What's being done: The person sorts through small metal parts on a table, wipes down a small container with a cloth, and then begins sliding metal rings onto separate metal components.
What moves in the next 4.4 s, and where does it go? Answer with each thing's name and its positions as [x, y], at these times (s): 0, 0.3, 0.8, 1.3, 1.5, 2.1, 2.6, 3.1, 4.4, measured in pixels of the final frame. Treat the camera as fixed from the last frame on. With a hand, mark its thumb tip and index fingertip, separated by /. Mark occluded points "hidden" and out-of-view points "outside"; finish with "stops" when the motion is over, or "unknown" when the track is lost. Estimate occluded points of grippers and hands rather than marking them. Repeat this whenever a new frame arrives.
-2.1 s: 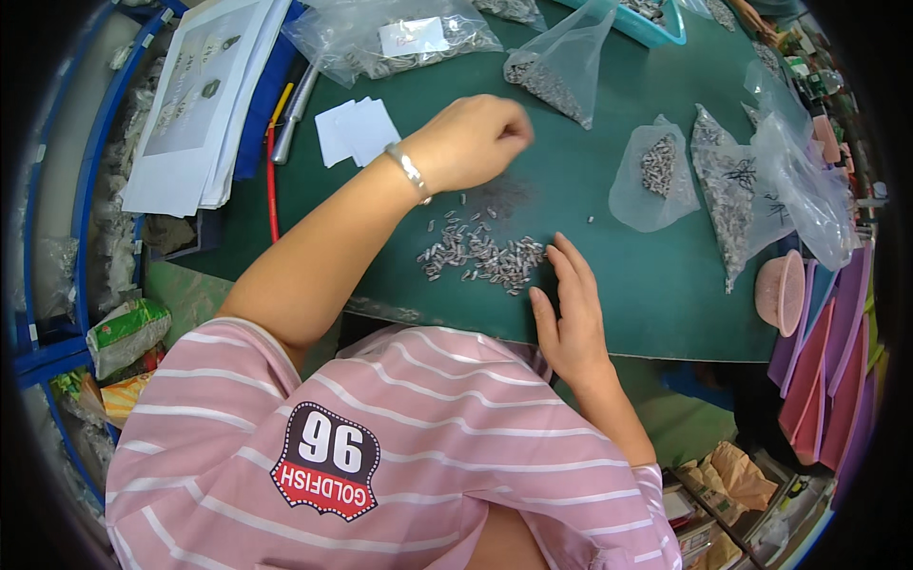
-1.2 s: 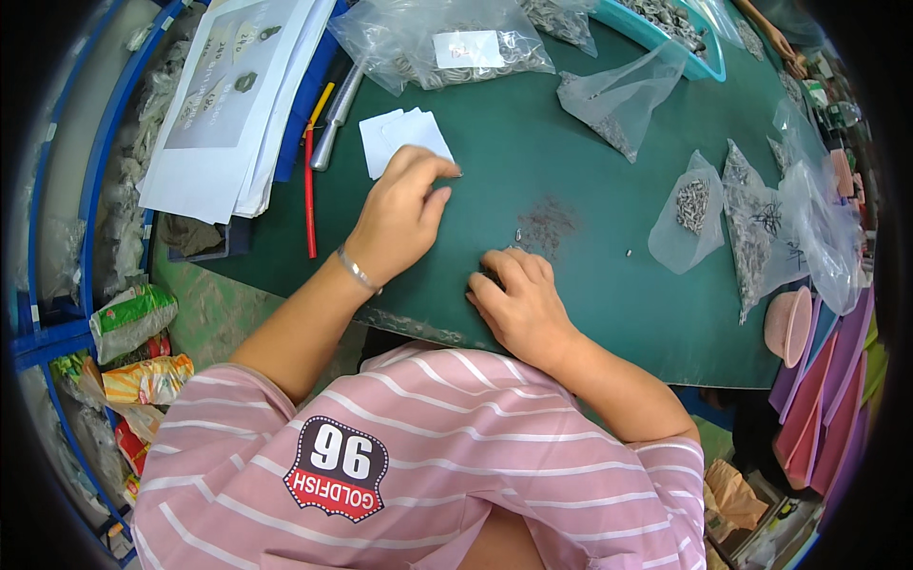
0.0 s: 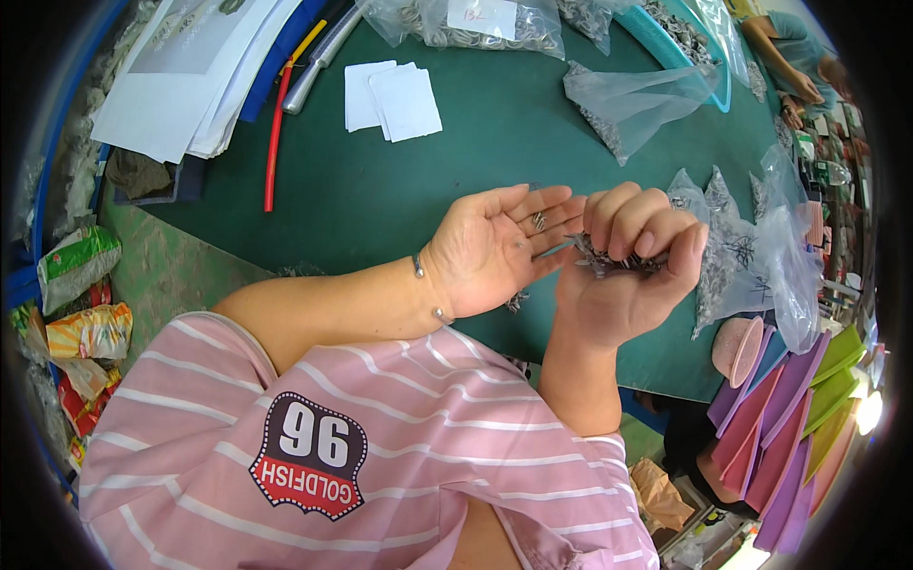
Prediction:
small clear bag of metal pieces: [686, 197] [686, 197] [686, 197] [686, 197] [686, 197] [694, 221] [693, 245] stops
handful of small metal pieces: [616, 261] [518, 232] [515, 221] hidden hidden hidden hidden hidden hidden
left hand: [519, 185]/[566, 191] [518, 183]/[559, 185] [520, 179]/[555, 177] [567, 215]/[580, 206] [583, 236]/[617, 216] [520, 123]/[532, 112] [530, 165]/[531, 154] [468, 291]/[490, 258] [490, 320]/[518, 270]
right hand: [699, 230]/[645, 249] [697, 251]/[632, 262] [627, 233]/[586, 170] [580, 197]/[544, 160] [571, 197]/[544, 171] [690, 225]/[686, 228] [649, 242]/[651, 236] [500, 310]/[524, 259] [611, 262]/[613, 252]

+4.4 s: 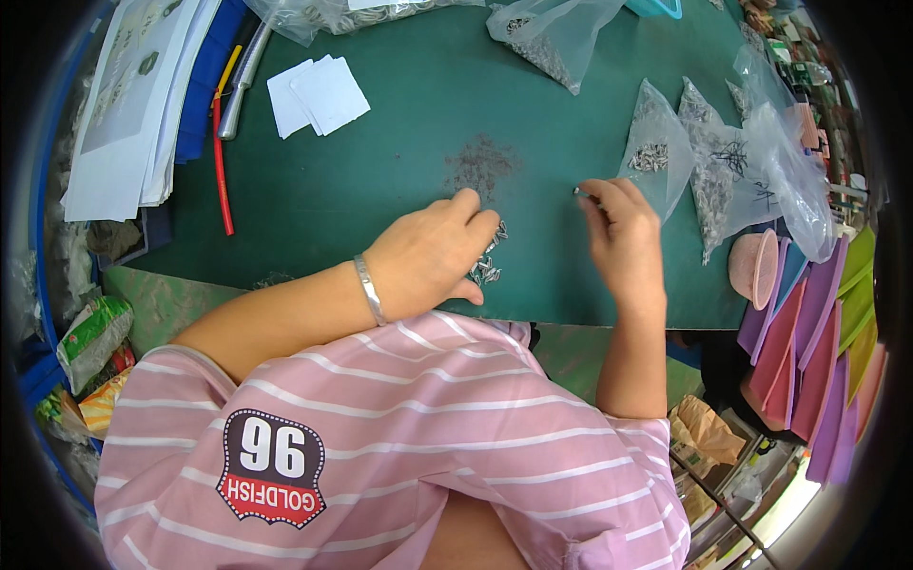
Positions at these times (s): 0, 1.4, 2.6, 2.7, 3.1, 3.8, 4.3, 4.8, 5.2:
bunch of small metal pieces: [488, 256] hidden [429, 172] [421, 174] hidden hidden hidden [429, 221] [399, 203]
left hand: [474, 288]/[489, 229] [479, 276]/[490, 247] [418, 162]/[431, 157] [409, 154]/[422, 161] [449, 199]/[447, 203] [450, 275]/[453, 258] [438, 258]/[445, 249] [445, 239]/[448, 227] [406, 181]/[422, 184]
right hand: [590, 200]/[590, 188] [629, 224]/[632, 218] [586, 250]/[589, 238] [573, 251]/[572, 237] [494, 256]/[497, 235] [487, 259]/[478, 242] [650, 181]/[651, 171] [509, 265]/[507, 257] [471, 279]/[467, 263]

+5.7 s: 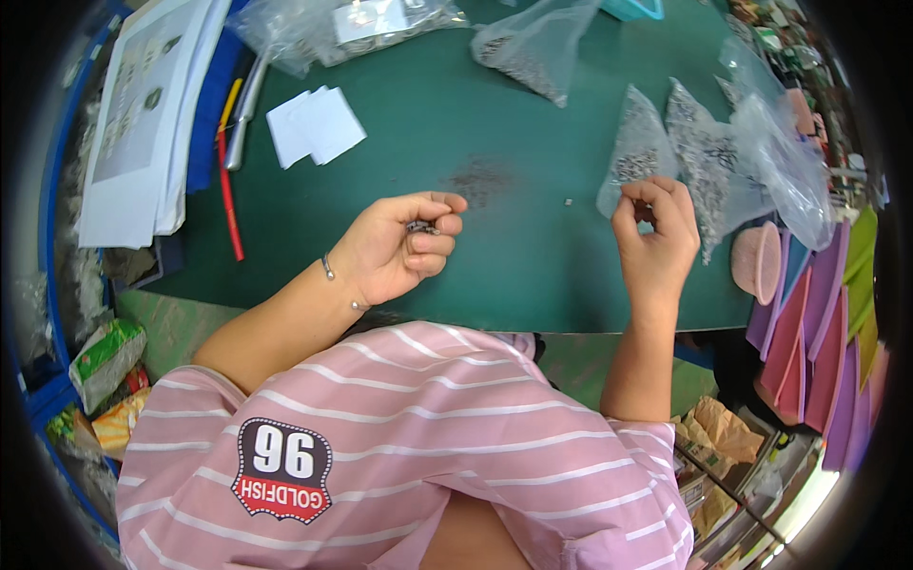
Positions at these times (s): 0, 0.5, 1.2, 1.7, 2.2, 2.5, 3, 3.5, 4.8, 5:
small clear bag of metal pieces: [638, 150] [655, 147] [600, 58] [568, 52] stops
small blue-gray plastic bin: [147, 262] [147, 262] [147, 262] [147, 262] [159, 275] [209, 330] [447, 282] [453, 247] [356, 266] [276, 348]
olive green cloth: [128, 265] [128, 265] [128, 265] [128, 265] [143, 279] [200, 340] [440, 299] [441, 251] [651, 120] [632, 131]
left hand: [440, 209]/[458, 207] [652, 181]/[651, 181] [295, 215]/[305, 204] [175, 280]/[182, 273] [147, 305]/[153, 299] [198, 374]/[192, 352] [412, 292]/[394, 246] [435, 260]/[400, 230] [312, 303]/[306, 254] [241, 386]/[239, 345]
right hand: [631, 197]/[631, 187] [645, 208]/[673, 191] [680, 44]/[667, 36] [767, 98]/[744, 75] outside outside [540, 339]/[553, 288] [511, 234]/[504, 216] [654, 111]/[656, 87] [620, 135]/[620, 108]

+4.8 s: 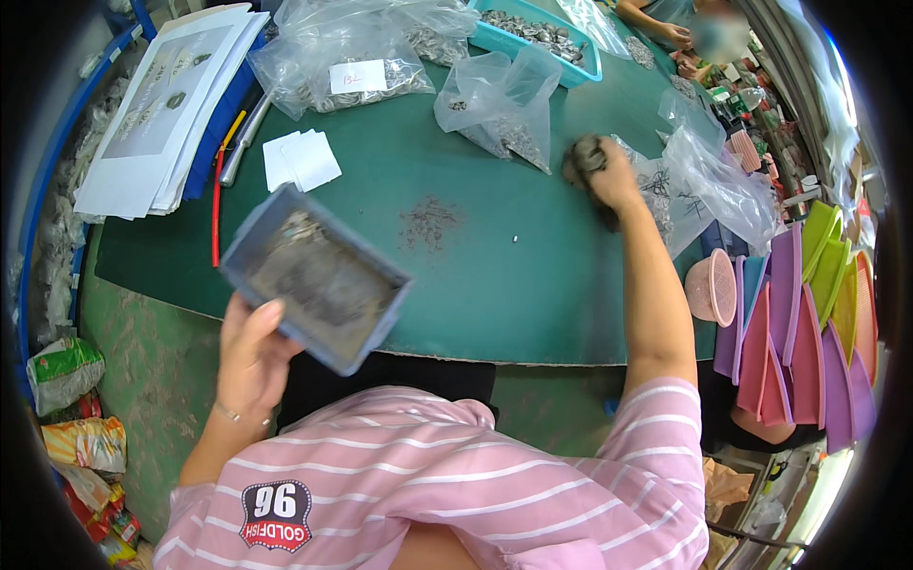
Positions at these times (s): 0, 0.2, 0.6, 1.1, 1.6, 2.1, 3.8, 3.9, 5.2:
small blue-gray plastic bin: [315, 278] [231, 366] [285, 380] [342, 368] [355, 368] [365, 369] [301, 365] [292, 364] [118, 269]
olive green cloth: [586, 168] [567, 177] [461, 217] [409, 165] [357, 273] [572, 247] [320, 316] [305, 339] [108, 278]
left hand: [272, 305]/[272, 271] [191, 396]/[195, 361] [268, 399]/[265, 374] [314, 367]/[312, 340] [331, 374]/[332, 341] [344, 381]/[351, 357] [286, 381]/[296, 354] [287, 381]/[295, 353] [85, 284]/[91, 290]
right hand: [589, 160]/[590, 139] [558, 183]/[558, 161] [473, 231]/[456, 196] [418, 177]/[406, 148] [387, 293]/[354, 273] [574, 253]/[576, 226] [360, 330]/[332, 309] [346, 355]/[318, 335] [656, 195]/[674, 212]

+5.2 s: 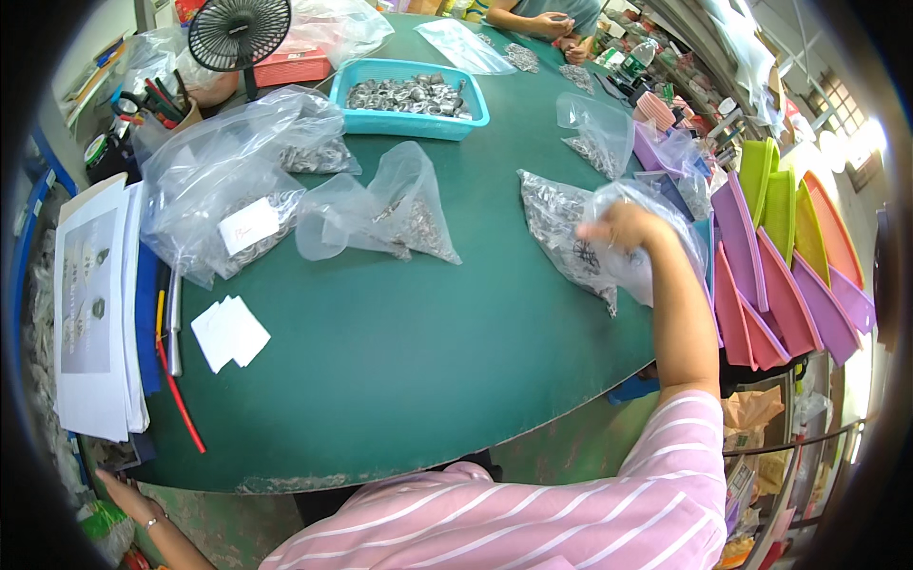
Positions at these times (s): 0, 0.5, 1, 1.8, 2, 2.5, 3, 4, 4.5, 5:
small clear bag of metal pieces: [411, 207] [411, 207] [411, 207] [484, 113] [464, 164] [452, 199] [452, 199] [452, 199] hidden hidden
clear bag of gray metal parts: [342, 221] [342, 221] [342, 221] [461, 133] [420, 155] [403, 154] [403, 154] [403, 154] hidden hidden
large clear plastic ring bag: [596, 135] [606, 137] [535, 197] [391, 391] [405, 310] [383, 300] [385, 401] [646, 135] [508, 224] [508, 224]
pile of silver metal rings: [588, 151] [596, 156] [469, 258] [366, 456] [397, 379] [388, 338] [413, 351] [403, 342] stops
silver metal ring: hidden hidden hidden hidden hidden hidden hidden [450, 390] [454, 402] [472, 412]
left hand: [97, 465]/[103, 465] [130, 512]/[117, 505] [440, 421]/[320, 289] [317, 353]/[335, 355] [350, 269]/[357, 270] [333, 399]/[318, 377] [257, 389]/[247, 339] [363, 402]/[359, 378] [413, 422]/[423, 402] [421, 406]/[430, 400]
right hand: [591, 219]/[614, 225] [634, 136]/[636, 144] [771, 94]/[742, 86] [482, 142]/[489, 133] [466, 189]/[490, 148] [461, 363]/[465, 317] [615, 294]/[615, 225] [654, 181]/[658, 158] [468, 398]/[469, 384] [471, 407]/[466, 398]

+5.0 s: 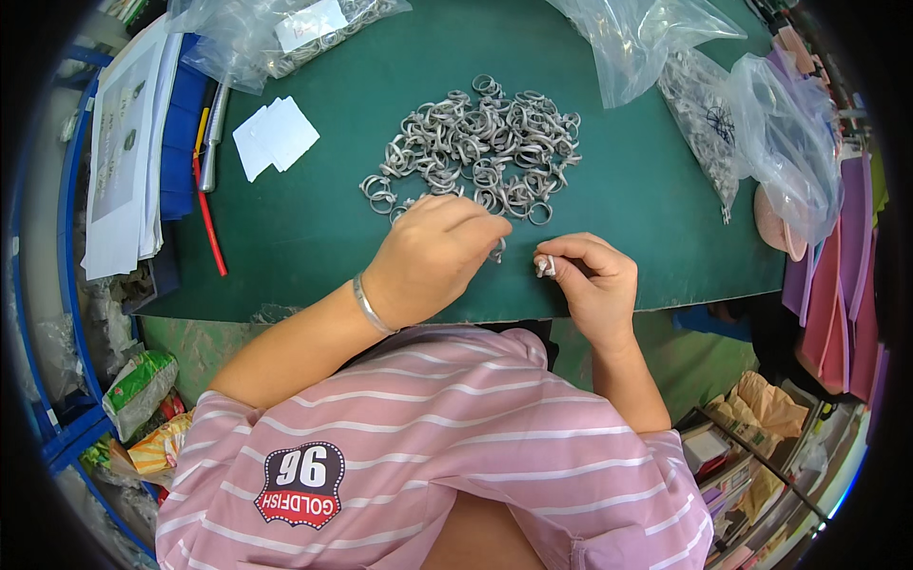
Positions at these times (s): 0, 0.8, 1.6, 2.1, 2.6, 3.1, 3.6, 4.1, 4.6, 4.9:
silver metal ring: [545, 265] [529, 288] [504, 299] [513, 291] [515, 294] [515, 294] [527, 286] [490, 281] stops
silver metal ring: [498, 248] [499, 290] [492, 296] [497, 284] [495, 285] [495, 290] [490, 279] [475, 280] [480, 284] [477, 288]
silver metal ring: [539, 214] [539, 214] [539, 214] [539, 214] [539, 214] [539, 214] [539, 214] [539, 214] [538, 260] [535, 270]
left hand: [485, 241]/[498, 234] [499, 286]/[498, 282] [483, 291]/[487, 290] [478, 295]/[479, 284] [478, 296]/[482, 285] [482, 298]/[490, 270] [467, 276]/[481, 257] [460, 279]/[473, 259] [467, 283]/[473, 263] [466, 283]/[474, 268]
right hand: [544, 260]/[542, 247] [520, 285]/[514, 276] [500, 297]/[484, 285] [505, 286]/[500, 271] [505, 290]/[500, 274] [499, 289]/[490, 280] [506, 281]/[500, 268] [547, 235]/[554, 230] [543, 255]/[559, 241] [534, 265]/[563, 253]

